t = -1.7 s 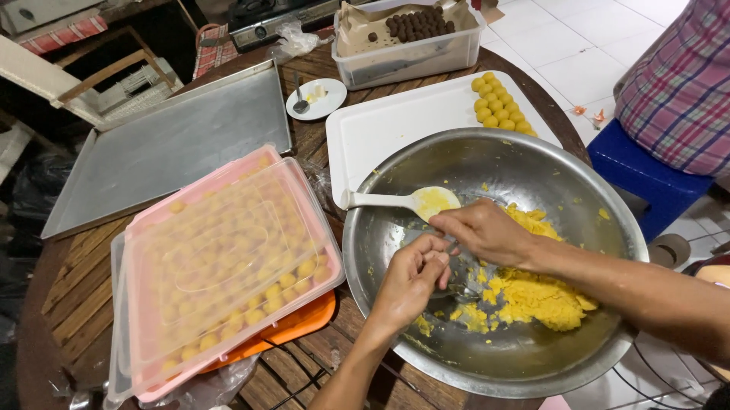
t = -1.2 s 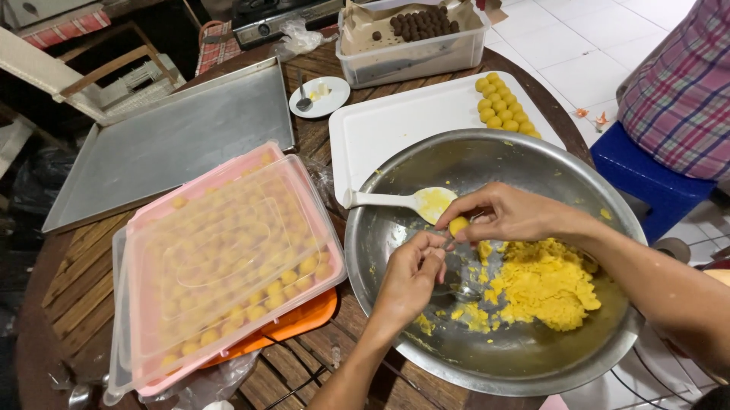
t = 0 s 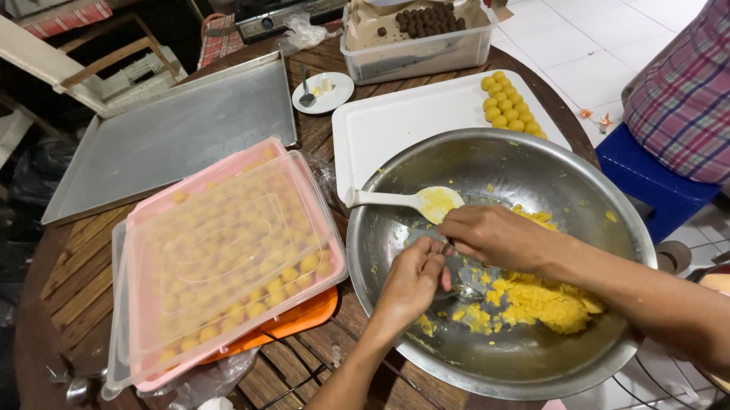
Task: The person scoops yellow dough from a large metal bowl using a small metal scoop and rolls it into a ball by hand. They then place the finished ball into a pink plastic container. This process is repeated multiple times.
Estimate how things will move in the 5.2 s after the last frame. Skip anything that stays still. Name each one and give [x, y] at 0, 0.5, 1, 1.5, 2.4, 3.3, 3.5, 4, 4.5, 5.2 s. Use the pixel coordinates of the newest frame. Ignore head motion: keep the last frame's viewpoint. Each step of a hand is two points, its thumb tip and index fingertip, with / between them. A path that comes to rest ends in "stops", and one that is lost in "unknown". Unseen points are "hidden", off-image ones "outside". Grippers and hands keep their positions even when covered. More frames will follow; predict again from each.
translucent plastic lid: [229, 261] [229, 261] [229, 261] [229, 261] [221, 262] [210, 250] [212, 244] [219, 240] [219, 242] [182, 244]
yellow dough ball: hidden [480, 184] [480, 235] [462, 225] [427, 206] [413, 216] [414, 219] [420, 214] [422, 213] [416, 207]
left hand: [438, 259]/[455, 259] [455, 287]/[463, 286] [447, 268]/[464, 273] [451, 284]/[466, 282] [286, 325]/[277, 283] [262, 293]/[266, 289] [263, 283]/[269, 275] [279, 280]/[282, 262] [283, 272]/[289, 255] [249, 240]/[251, 237]
right hand: [456, 244]/[440, 241] [463, 195]/[453, 201] [469, 256]/[453, 249] [480, 223]/[465, 234] [408, 222]/[405, 220] [394, 239]/[388, 225] [397, 246]/[388, 234] [395, 200]/[382, 214] [394, 205]/[379, 201] [393, 182]/[382, 215]

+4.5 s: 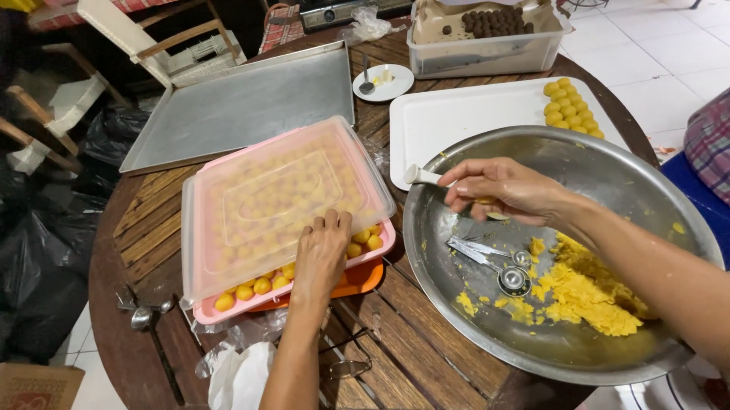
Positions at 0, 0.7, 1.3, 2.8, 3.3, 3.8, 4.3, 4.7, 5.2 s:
translucent plastic lid: [285, 205] [262, 197] [252, 189] [284, 236] stops
metal measuring spoon set: [496, 263] [496, 263] [496, 263] [516, 273] [498, 258] [510, 234] [509, 240] [500, 251] [501, 246]
yellow dough ball: [484, 200] [479, 194] [368, 201] hidden hidden hidden hidden hidden hidden
yellow dough ball: hidden hidden hidden hidden hidden hidden [521, 227] [516, 222] [509, 216]
left hand: [334, 244]/[342, 227] [313, 206]/[318, 203] [299, 202]/[309, 185] [477, 269]/[495, 256] [466, 245]/[476, 241] [484, 241]/[488, 237] [490, 248]/[491, 245] [486, 236]/[489, 236] [485, 233]/[491, 238]
right hand: [458, 189]/[441, 184] [459, 168]/[443, 197] [350, 191]/[342, 196] [537, 271]/[532, 262] [539, 279]/[532, 270] [507, 301]/[513, 294] [528, 234]/[513, 215] [512, 242]/[477, 221] [511, 227]/[492, 207]

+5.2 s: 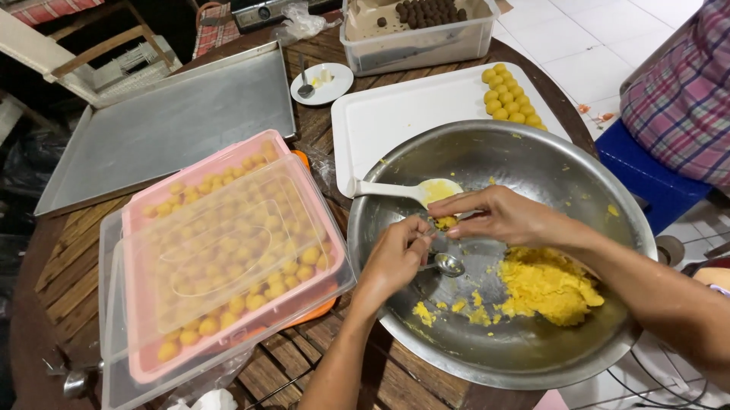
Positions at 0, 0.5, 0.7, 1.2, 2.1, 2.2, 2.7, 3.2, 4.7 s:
metal measuring spoon set: [441, 255] [443, 257] [445, 259] [450, 260] [454, 263] [456, 264] [449, 271] [449, 262] [443, 259]
left hand: [427, 240]/[434, 245] [437, 240]/[445, 242] [436, 243]/[443, 248] [431, 233]/[438, 231] [428, 237]/[432, 230] [432, 236]/[434, 230] [429, 237]/[432, 239] [438, 238]/[442, 229] [435, 233]/[437, 229]
right hand: [449, 235]/[429, 214] [444, 205]/[421, 208] [440, 215]/[427, 225] [451, 196]/[429, 207] [447, 213]/[422, 208] [432, 218]/[415, 220] [444, 233]/[410, 211] [447, 178]/[450, 230] [433, 213]/[420, 223]

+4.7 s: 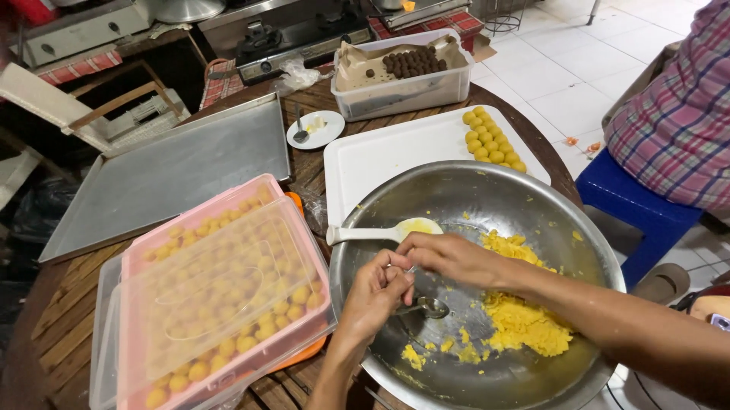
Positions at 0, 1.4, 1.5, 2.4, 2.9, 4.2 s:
right hand: [409, 256]/[399, 264] [410, 235]/[410, 267] [408, 240]/[424, 269] [406, 261]/[408, 272] [411, 235]/[420, 274] [421, 269]/[408, 275]

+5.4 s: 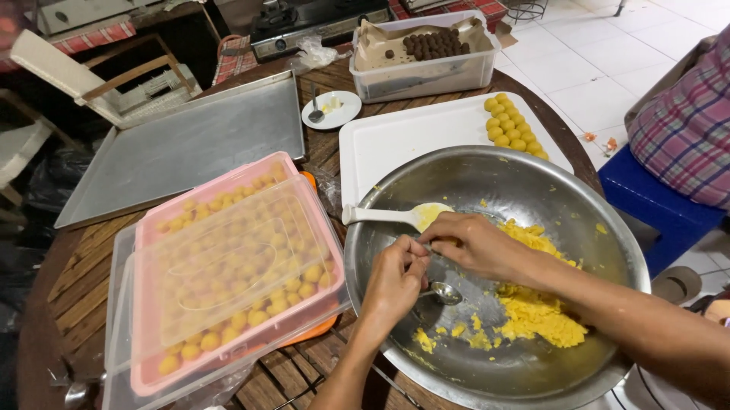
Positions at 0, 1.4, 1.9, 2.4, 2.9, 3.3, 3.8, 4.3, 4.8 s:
yellow dough ball: hidden hidden hidden hidden [463, 224] [463, 216] [463, 205] [468, 221] [456, 205]
left hand: [426, 259]/[430, 261] [395, 279]/[410, 260] [411, 270]/[413, 263] stops
right hand: [435, 247]/[423, 244] [466, 178]/[463, 186] [451, 198]/[438, 183] [436, 226]/[425, 226] [440, 232]/[431, 237] [439, 229]/[420, 213] [437, 212]/[431, 217] [439, 197]/[424, 213] [437, 212]/[431, 209]

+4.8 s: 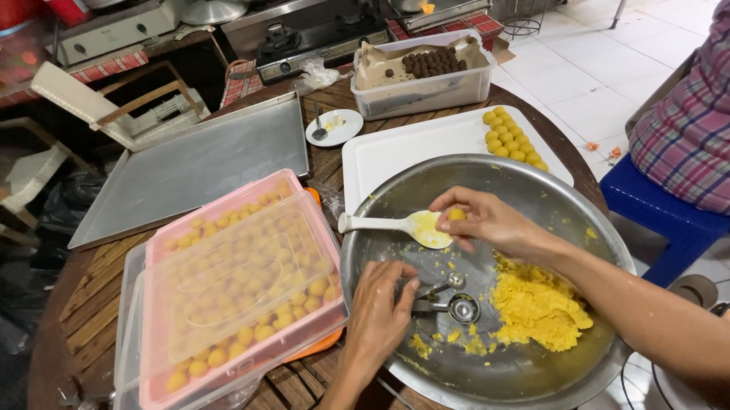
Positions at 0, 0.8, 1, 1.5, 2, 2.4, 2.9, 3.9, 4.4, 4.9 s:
translucent plastic lid: [234, 288] [234, 288] [234, 288] [234, 288] [231, 299] [229, 301] [231, 271] [232, 268] [198, 258] [182, 250]
yellow dough ball: [456, 215] [464, 225] [475, 220] [466, 218] [455, 220] [441, 230] [422, 237] [431, 230] [417, 252] [340, 256]
left hand: [415, 284]/[417, 280] [414, 284]/[417, 278] [413, 285]/[416, 278] [410, 281]/[413, 275] [296, 334]/[294, 323] [294, 344]/[292, 339] [284, 304]/[279, 307] [294, 299]/[303, 281] [256, 267]/[264, 248] [242, 251]/[248, 228]
right hand: [438, 223]/[432, 220] [439, 210]/[423, 208] [447, 200]/[428, 204] [444, 189]/[431, 218] [424, 226]/[417, 235] [409, 240]/[401, 235] [406, 253]/[406, 258] [410, 243]/[394, 239] [401, 240]/[390, 263] [336, 266]/[317, 263]

